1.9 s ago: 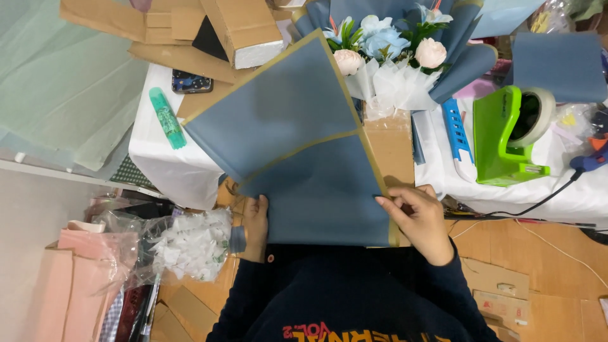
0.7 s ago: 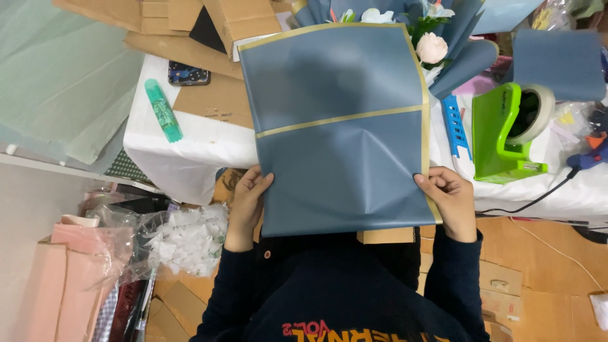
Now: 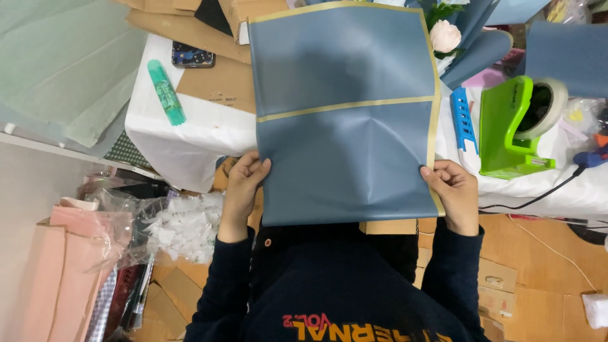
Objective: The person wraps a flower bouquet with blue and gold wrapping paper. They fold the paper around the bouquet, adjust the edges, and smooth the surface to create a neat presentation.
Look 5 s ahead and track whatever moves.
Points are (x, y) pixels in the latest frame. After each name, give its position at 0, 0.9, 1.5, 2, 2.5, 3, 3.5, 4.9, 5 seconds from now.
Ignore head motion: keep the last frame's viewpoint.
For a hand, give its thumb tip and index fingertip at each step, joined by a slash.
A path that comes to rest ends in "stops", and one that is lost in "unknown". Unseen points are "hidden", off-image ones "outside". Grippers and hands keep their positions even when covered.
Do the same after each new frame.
left hand: (270, 159)/(273, 153) (270, 160)/(273, 154) (271, 160)/(274, 154) (272, 160)/(274, 153) (271, 161)/(273, 153) (270, 160)/(272, 154) (270, 162)/(270, 157) (270, 163)/(263, 141) (271, 164)/(263, 141)

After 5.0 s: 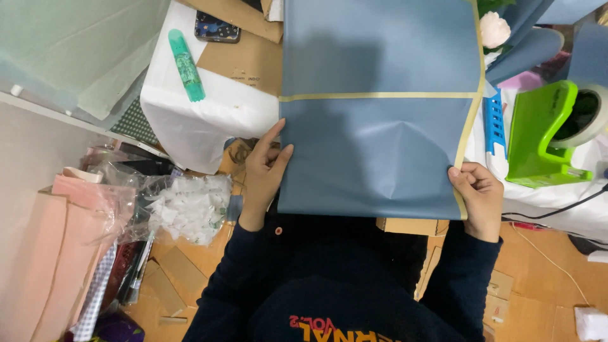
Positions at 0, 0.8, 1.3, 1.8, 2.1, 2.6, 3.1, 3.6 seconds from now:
blue wrapping paper sheet with gold border: (378, 108) (376, 106) (376, 117) (396, 139) (395, 141) (390, 157) (395, 164) (414, 163)
left hand: (290, 147)/(284, 122) (286, 145)/(283, 123) (288, 148)/(265, 115) (301, 154)/(297, 135) (310, 152)/(296, 125) (319, 156)/(307, 128) (307, 147)/(302, 158) (371, 137)/(348, 43)
right hand: (452, 170)/(456, 170) (454, 169)/(453, 171) (454, 172)/(455, 167) (460, 183)/(456, 184) (458, 186)/(460, 180) (470, 184)/(466, 187) (483, 174)/(485, 195) (502, 133)/(517, 155)

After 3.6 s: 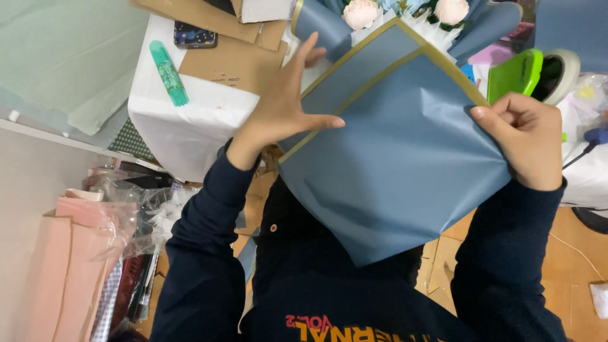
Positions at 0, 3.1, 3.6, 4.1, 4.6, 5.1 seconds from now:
blue wrapping paper sheet with gold border: (394, 147) (441, 89) (436, 142) (433, 136) (431, 96) (429, 96)
left hand: (343, 123)/(313, 37) (283, 89)/(283, 70) (267, 89)/(274, 87) (273, 87)/(273, 62) (262, 47)/(263, 38) (260, 41)/(254, 48)

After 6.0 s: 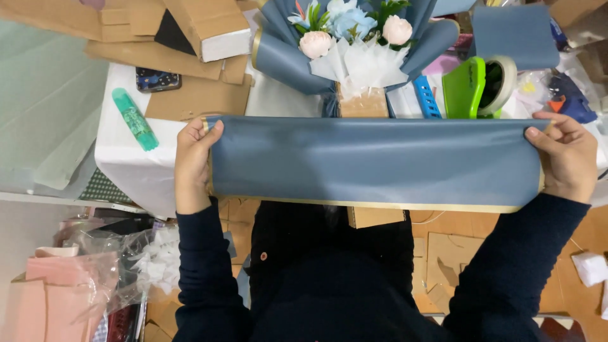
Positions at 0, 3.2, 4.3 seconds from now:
blue wrapping paper sheet with gold border: (375, 160) (391, 116) (369, 151)
left hand: (222, 123)/(199, 139) (235, 86)/(234, 74) (186, 185)/(195, 194)
right hand: (525, 130)/(537, 115) (540, 80)/(527, 54) (566, 190)/(549, 184)

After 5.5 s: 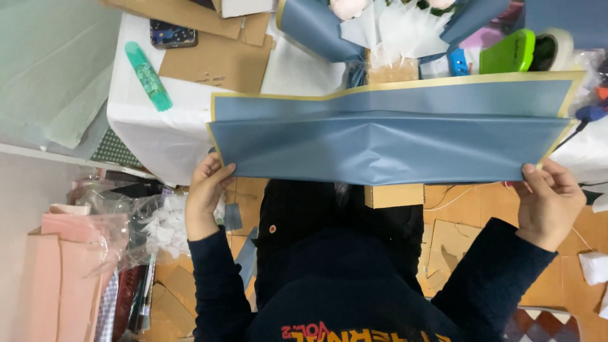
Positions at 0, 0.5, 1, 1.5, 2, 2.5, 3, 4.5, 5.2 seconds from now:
blue wrapping paper sheet with gold border: (380, 138) (391, 146) (408, 138) (410, 132) (112, 91) (87, 168) (102, 144) (246, 75) (232, 104)
flower bouquet with blue wrap and cardboard base: (395, 38) (395, 38) (395, 38) (395, 38) (404, 46) (358, 43) outside outside outside
left hand: (232, 165)/(228, 157) (330, 142)/(317, 89) (352, 146)/(338, 115) (348, 148)/(324, 138) (183, 168)/(162, 156) (138, 175)/(130, 157) (208, 162)/(206, 144) (277, 112)/(276, 107) (275, 141)/(266, 132)
right hand: (528, 167)/(540, 162) (539, 162)/(553, 158) (565, 134)/(586, 127) (571, 104)/(600, 94) (427, 157)/(429, 140) (433, 178)/(430, 134) outside outside (302, 26)/(303, 23)

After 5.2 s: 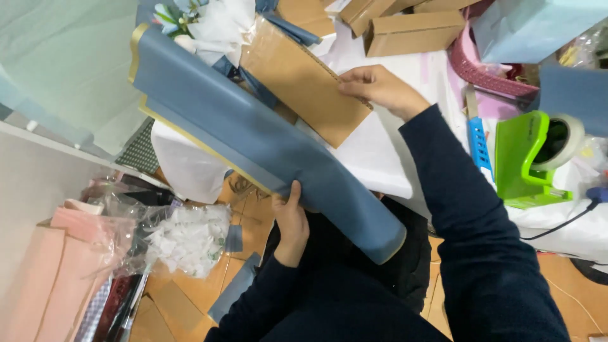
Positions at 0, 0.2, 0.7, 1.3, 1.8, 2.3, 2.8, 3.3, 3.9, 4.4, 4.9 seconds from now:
blue wrapping paper sheet with gold border: (261, 143) (254, 155) (279, 115) (317, 122) (325, 113) (312, 95) (363, 107) (335, 108) (336, 104) (338, 105) (341, 111)
flower bouquet with blue wrap and cardboard base: (249, 40) (248, 41) (510, 77) outside (603, 12) outside outside outside outside hidden hidden
left hand: (295, 182)/(286, 171) (295, 187)/(283, 176) (315, 172)/(304, 159) (327, 160)/(321, 153) (335, 152)/(328, 146) (324, 125)/(312, 120) (352, 105)/(337, 106) (335, 127)/(285, 94) (323, 106)/(305, 96) (332, 113)/(310, 92) (332, 116)/(312, 100)
right hand: (336, 89)/(336, 86) (360, 117)/(360, 93) (441, 203)/(444, 179) (489, 5)/(495, 23) (476, 15)/(495, 15) (417, 176)/(419, 152) (414, 195)/(421, 176) (415, 175)/(429, 152) (366, 166)/(370, 128) stops

